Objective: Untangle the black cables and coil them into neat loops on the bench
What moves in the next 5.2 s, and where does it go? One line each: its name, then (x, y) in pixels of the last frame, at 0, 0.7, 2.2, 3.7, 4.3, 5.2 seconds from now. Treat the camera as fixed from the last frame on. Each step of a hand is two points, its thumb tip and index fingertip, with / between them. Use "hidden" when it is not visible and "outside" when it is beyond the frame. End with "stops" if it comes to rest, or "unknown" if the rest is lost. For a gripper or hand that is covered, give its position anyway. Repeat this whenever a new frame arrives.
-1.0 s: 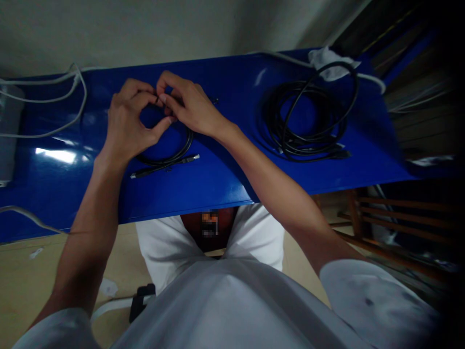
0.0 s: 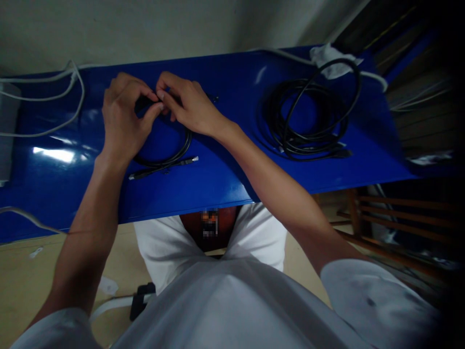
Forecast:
right hand: (152, 84)/(159, 111) (154, 99)/(155, 106) (162, 106)/(162, 110) (159, 99)/(166, 122) (160, 90)/(153, 107) (153, 90)/(153, 99)

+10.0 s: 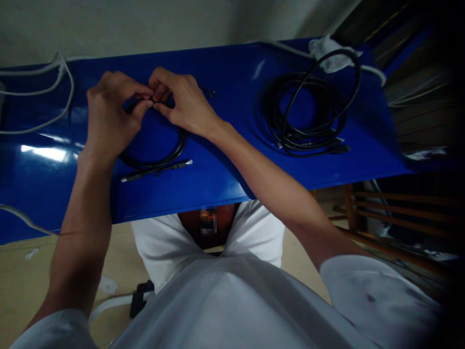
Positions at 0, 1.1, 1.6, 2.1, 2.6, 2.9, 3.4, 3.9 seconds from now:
thin black coiled cable: (153, 137) (153, 137) (153, 137) (152, 136) (149, 136) (143, 130) stops
left hand: (152, 100)/(156, 96) (154, 102)/(153, 96) (152, 108)/(154, 97) (156, 100)/(150, 99) (143, 100)/(138, 95) (132, 94)/(127, 90) (130, 92)/(125, 84) (115, 84)/(120, 84)
right hand: (154, 100)/(142, 97) (153, 97)/(146, 102) (153, 99)/(149, 103) (147, 100)/(150, 101) (158, 94)/(153, 89) (160, 90)/(158, 96) (162, 95)/(160, 98) (166, 90)/(158, 97)

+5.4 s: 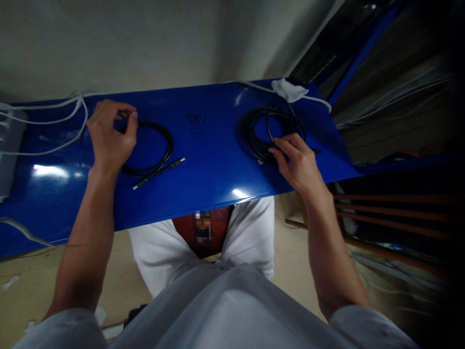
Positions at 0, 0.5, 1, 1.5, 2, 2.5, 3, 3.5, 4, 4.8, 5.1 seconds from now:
thick black cable: (285, 132) (289, 129) (306, 121) (395, 53) (241, 118) (220, 162) (209, 172) (208, 180) (213, 186) (199, 169) (201, 174)
left hand: (136, 117)/(137, 114) (139, 118)/(139, 116) (137, 115)/(137, 113) (137, 116)/(135, 113) (229, 202)/(225, 174) (214, 207)/(228, 204) (185, 206)/(182, 204) (172, 197)/(167, 188) (201, 208)/(210, 204) (193, 190)/(189, 188) (200, 200)/(200, 194)
right hand: (272, 150)/(266, 139) (258, 152)/(259, 143) (297, 124)/(296, 119) (414, 63)/(399, 63) (262, 136)/(257, 127) (223, 178)/(220, 176) (200, 215)/(211, 198) (202, 212)/(212, 197) (214, 204)/(219, 199) (203, 153)/(204, 142) (191, 132)/(193, 127)

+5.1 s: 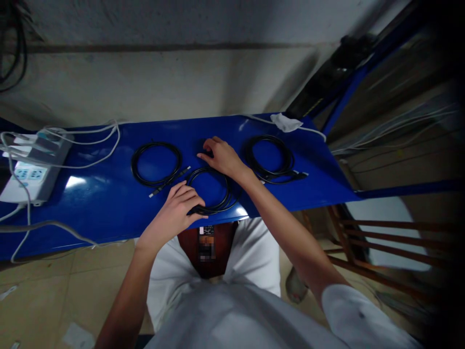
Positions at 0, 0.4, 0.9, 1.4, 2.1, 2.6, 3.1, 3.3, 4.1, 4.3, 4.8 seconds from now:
thick black cable: (209, 190) (209, 191) (214, 186) (214, 182) (215, 181) (215, 186) (218, 184) (219, 183) stops
black twist tie: (201, 152) (213, 156) (237, 198) (232, 196) (230, 198) (236, 195) (232, 195) (235, 196) (240, 203) stops
left hand: (206, 214)/(206, 208) (206, 211)/(214, 210) (230, 207)/(229, 195) (228, 200)/(228, 190) (223, 200)/(230, 187) (231, 199)/(236, 190) (229, 194)/(226, 195) (231, 196)/(229, 196) (237, 204)/(237, 202) stops
right hand: (201, 154)/(203, 149) (211, 157)/(215, 158) (241, 201)/(242, 200) (237, 198)/(236, 198) (235, 200)/(234, 198) (237, 196)/(237, 195) (235, 198)/(234, 198) (238, 200)/(236, 201) (239, 203)/(237, 202) (237, 203)/(237, 201) (238, 200)/(241, 196)

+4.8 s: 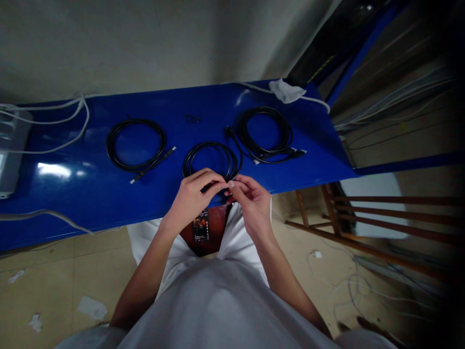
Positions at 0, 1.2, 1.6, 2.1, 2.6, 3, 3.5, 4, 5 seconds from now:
black twist tie: (229, 184) hidden hidden (212, 189) (212, 190) (212, 188) (211, 188) (214, 187) (218, 189)
left hand: (227, 183)/(227, 185) (214, 186)/(216, 193) (209, 186)/(215, 194) (209, 185)/(214, 193) (210, 187)/(214, 191) (210, 186)/(215, 186) (207, 185)/(211, 189) (205, 184)/(212, 189) (217, 188)/(219, 192)
right hand: (228, 182)/(232, 178) (235, 162)/(230, 148) (227, 173)/(224, 156) (210, 198)/(210, 190) (212, 197)/(209, 192) (212, 197)/(210, 192) (211, 195)/(211, 192) (217, 188)/(216, 191) (221, 188)/(217, 191)

